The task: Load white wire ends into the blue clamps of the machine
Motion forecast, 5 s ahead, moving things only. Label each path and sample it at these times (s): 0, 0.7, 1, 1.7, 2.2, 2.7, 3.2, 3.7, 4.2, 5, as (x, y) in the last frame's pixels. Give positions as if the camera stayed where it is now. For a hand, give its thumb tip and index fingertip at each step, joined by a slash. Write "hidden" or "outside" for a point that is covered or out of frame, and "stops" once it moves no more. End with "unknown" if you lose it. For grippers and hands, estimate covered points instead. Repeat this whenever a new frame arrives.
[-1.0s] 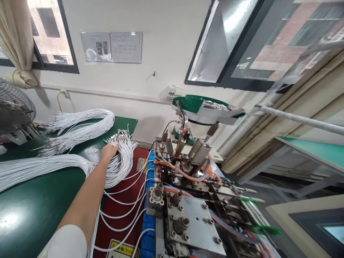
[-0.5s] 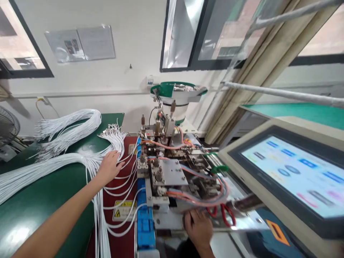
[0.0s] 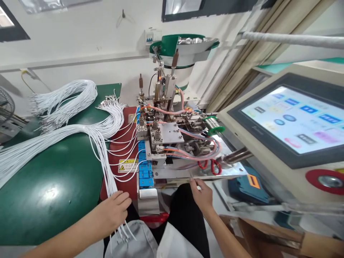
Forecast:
white wire with stripped end: hidden (162, 189) (157, 181) (154, 178) (154, 178) (154, 177) (152, 177) (153, 186) (151, 176) (150, 178)
left hand: (127, 217)/(125, 215) (157, 192)/(162, 188) (158, 186)/(161, 180) (151, 180)/(155, 179) (153, 181)/(157, 181) (153, 179)/(155, 180) (152, 179)/(152, 180) (151, 187)/(154, 192) (150, 179)/(151, 177) (151, 178)/(151, 174)
right hand: (192, 179)/(190, 184) (169, 184)/(165, 183) (166, 178)/(160, 179) (160, 173)/(157, 176) (158, 176)/(157, 180) (158, 176)/(158, 178) (156, 176)/(155, 178) (157, 184)/(157, 188) (159, 175)/(156, 178) (158, 175)/(157, 179)

